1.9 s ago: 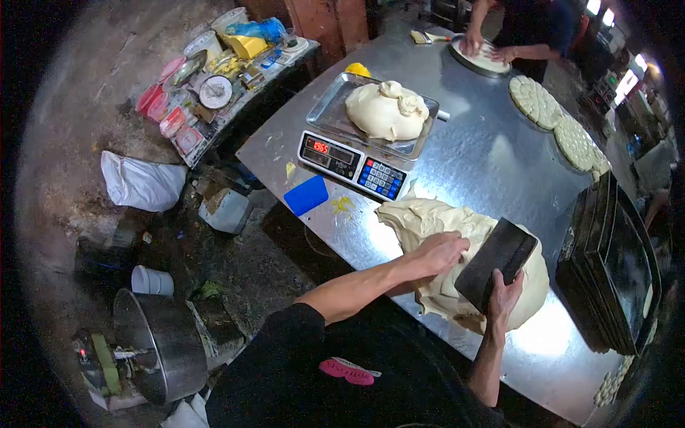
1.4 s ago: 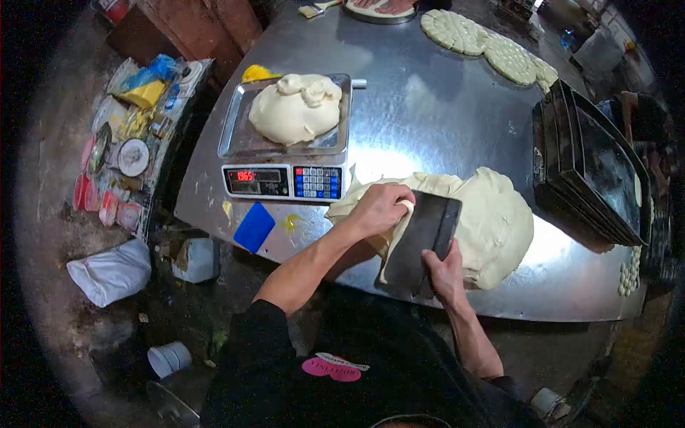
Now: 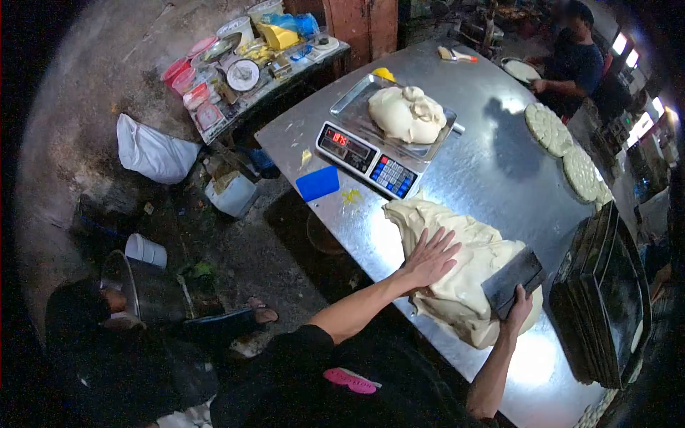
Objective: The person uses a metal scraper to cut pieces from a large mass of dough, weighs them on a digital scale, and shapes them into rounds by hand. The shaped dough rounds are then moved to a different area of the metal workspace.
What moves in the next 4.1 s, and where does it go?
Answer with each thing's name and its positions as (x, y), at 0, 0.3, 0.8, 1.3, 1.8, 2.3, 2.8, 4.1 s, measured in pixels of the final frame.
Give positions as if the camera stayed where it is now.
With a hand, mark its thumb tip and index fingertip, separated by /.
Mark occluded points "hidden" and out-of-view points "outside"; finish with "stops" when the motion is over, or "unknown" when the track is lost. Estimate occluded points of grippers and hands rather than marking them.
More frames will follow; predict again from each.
metal dough scraper: (513, 282) (513, 279) (514, 268) stops
left hand: (453, 262)/(458, 242) (450, 257)/(453, 243) (426, 225)/(433, 217) (420, 133)/(424, 118) (422, 140)/(426, 124) (387, 264)/(398, 252) (383, 200)/(388, 189) (369, 253)/(372, 248)
right hand: (520, 285)/(521, 279) (520, 280)/(520, 278) (508, 210)/(513, 201) (423, 132)/(432, 124) (500, 233)/(481, 230) (476, 213)/(487, 218) (415, 135)/(414, 119) (432, 160)/(432, 149)

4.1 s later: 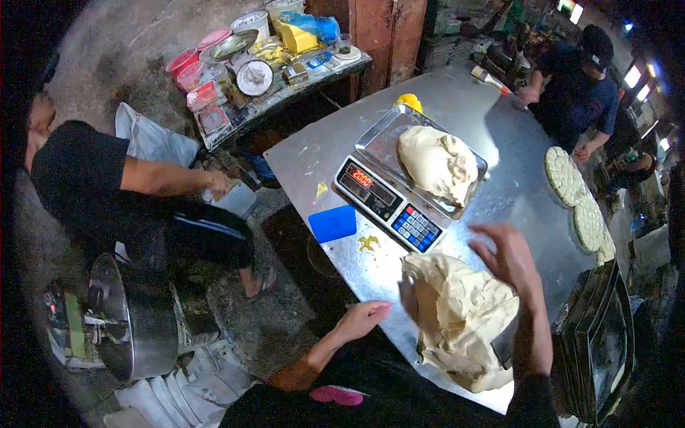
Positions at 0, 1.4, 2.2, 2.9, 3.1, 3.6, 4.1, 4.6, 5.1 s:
portion of pale dough: (438, 164) (463, 166) (578, 175) (557, 399) (489, 415) (522, 412) (497, 422) (516, 416) (487, 423)
left hand: (386, 312)/(389, 305) (413, 169)/(414, 148) (458, 176)/(442, 152) (553, 410)/(564, 397) outside/(502, 415) (529, 418)/(539, 399) outside/(508, 422) (549, 409)/(547, 401) (520, 422)/(511, 415)
right hand: (476, 245)/(477, 230) (486, 146)/(489, 135) (624, 174)/(619, 152) (563, 415)/(576, 404) outside/(498, 426) (541, 419)/(542, 413) outside (548, 414)/(541, 411) outside

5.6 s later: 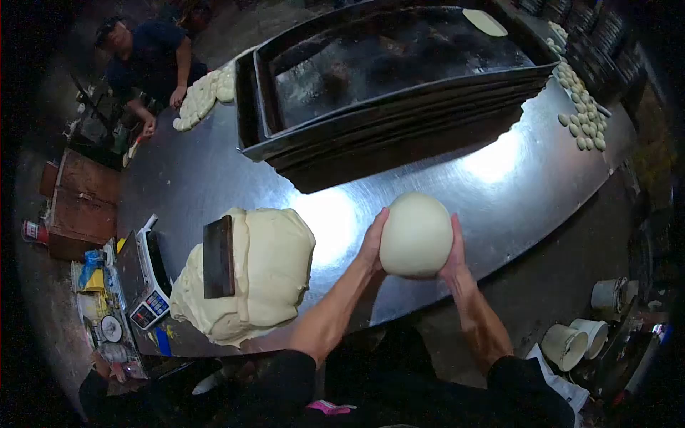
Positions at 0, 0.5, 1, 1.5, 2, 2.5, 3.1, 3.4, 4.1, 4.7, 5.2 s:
portion of pale dough: (415, 235) (360, 246) (405, 250) (392, 287) (412, 270) (313, 253) (126, 177) stops
left hand: (391, 211)/(409, 213) (236, 315)/(259, 285) (311, 275)/(322, 264) (389, 287)/(392, 257) (368, 260)/(359, 238) (153, 296)/(159, 275) (104, 323)/(104, 315) (245, 409)/(247, 408) (135, 345)/(134, 341) (121, 296)/(122, 291) (119, 296)/(117, 292)
right hand: (452, 214)/(425, 211) (360, 293)/(344, 244) (379, 267)/(358, 252) (353, 278)/(355, 251) (389, 271)/(400, 249) (179, 305)/(188, 265) (112, 270)/(101, 259) (164, 314)/(164, 306) (134, 317)/(134, 315) (135, 298)/(131, 293) (136, 303)/(134, 293)

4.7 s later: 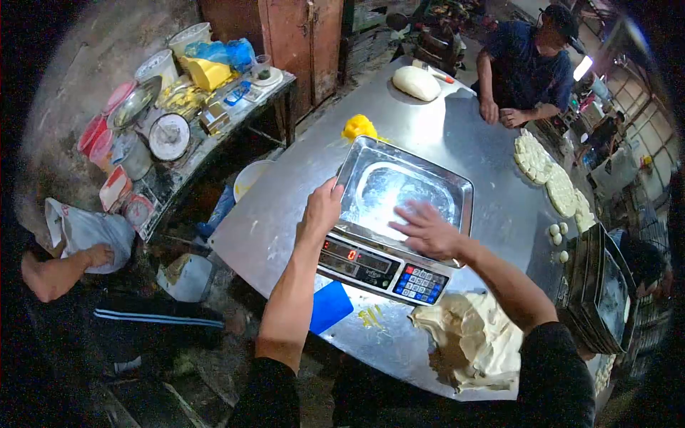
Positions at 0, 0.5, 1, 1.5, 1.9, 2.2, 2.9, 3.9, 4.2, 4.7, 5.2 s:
metal dough scraper: (539, 325) (539, 325) (527, 325) (574, 331) (481, 256) (463, 281) (557, 326) (470, 371) (448, 346) (428, 347) (520, 323)
portion of pale dough: hidden hidden hidden hidden hidden hidden hidden (434, 382) (422, 383) (402, 424) (470, 420)
large mass of dough: (473, 337) (473, 337) (473, 337) (471, 332) (476, 336) (477, 336) (481, 350) (501, 340) stops
left hand: (340, 187)/(338, 180) (340, 185)/(331, 170) (444, 391)/(443, 383) (479, 321)/(466, 295) (467, 337)/(465, 325) (477, 349)/(478, 336) (494, 346)/(481, 318) (448, 391)/(454, 365) (424, 391)/(424, 373) outside/(392, 418) outside/(489, 412)
right hand: (406, 246)/(390, 224) (444, 279)/(438, 255) (544, 321)/(546, 323) (577, 342)/(586, 329) (487, 260)/(486, 247) (474, 291)/(472, 278) (570, 337)/(574, 324) (474, 388)/(486, 382) (461, 357)/(469, 349) (449, 356)/(455, 341) (499, 404)/(472, 389)

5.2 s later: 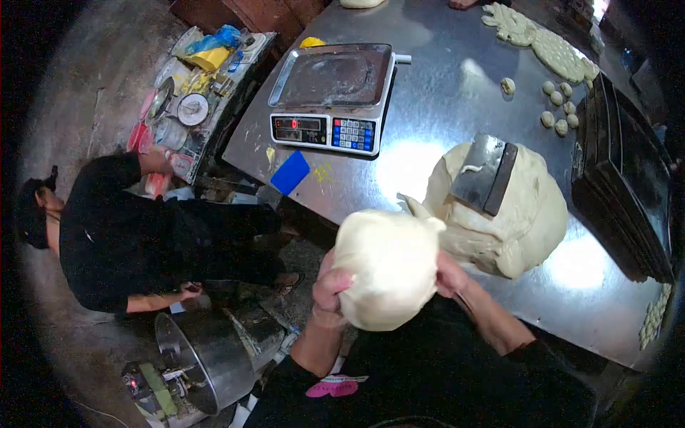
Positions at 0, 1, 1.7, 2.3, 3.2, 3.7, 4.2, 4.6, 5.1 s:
metal dough scraper: (484, 173) (484, 173) (476, 168) (420, 79) (298, 150) (542, 224) (496, 150) (497, 148) (419, 214)
portion of pale dough: (385, 269) (333, 71) (333, 73) stops
fist-sized chunk of dough: hidden hidden hidden hidden (323, 10) (478, 129) (465, 157) stops
left hand: (335, 274)/(359, 229) (300, 67)/(291, 69) (453, 241)/(450, 211) (335, 69)/(335, 47) outside (477, 152)/(474, 126) (441, 250)/(447, 216) (419, 207)/(430, 193) (389, 228)/(388, 218)
right hand: (425, 253)/(406, 237) (366, 53)/(374, 37) (485, 174)/(501, 177) (434, 90)/(456, 58) (301, 137)/(304, 109) (545, 242)/(556, 214) (509, 167)/(517, 142) (507, 171)/(531, 146) (426, 242)/(441, 205)

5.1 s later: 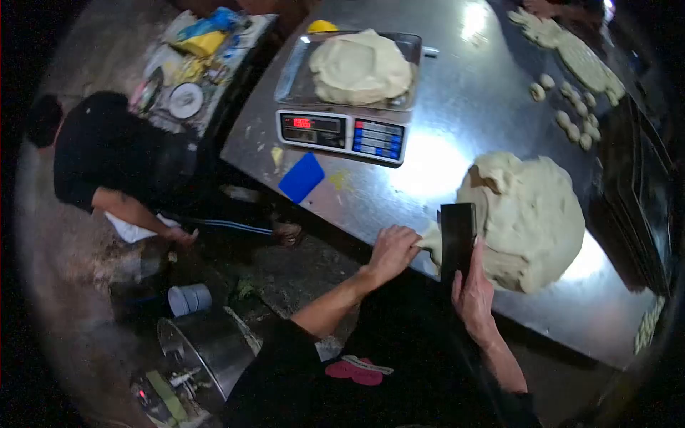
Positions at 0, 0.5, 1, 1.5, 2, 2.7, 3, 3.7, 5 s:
metal dough scraper: (457, 242) (427, 240) (481, 250) (515, 242) (492, 257) (441, 260) (518, 201) (507, 175) (507, 175)
portion of pale dough: (361, 67) (361, 67) (361, 67) (361, 67) (361, 67) (361, 67) (361, 67) (361, 67) (308, 40)
small scrap of dough: (428, 241) (410, 248) (355, 35) (339, 64) hidden hidden hidden hidden hidden
small scrap of dough: hidden hidden hidden hidden (448, 252) (434, 225) hidden hidden hidden
left hand: (417, 248)/(417, 237) (402, 249)/(400, 240) (355, 50)/(354, 33) (466, 270)/(460, 236) (444, 265)/(446, 259) (432, 225)/(431, 220) (351, 61)/(347, 44) (232, 139)/(229, 125) (331, 87)/(322, 64)
right hand: (461, 271)/(483, 237) (442, 268)/(445, 232) (494, 273)/(520, 237) (521, 269)/(548, 239) (500, 275)/(523, 246) (449, 275)/(470, 245) (524, 220)/(548, 201) (339, 46)/(342, 16) (341, 24)/(332, 8)

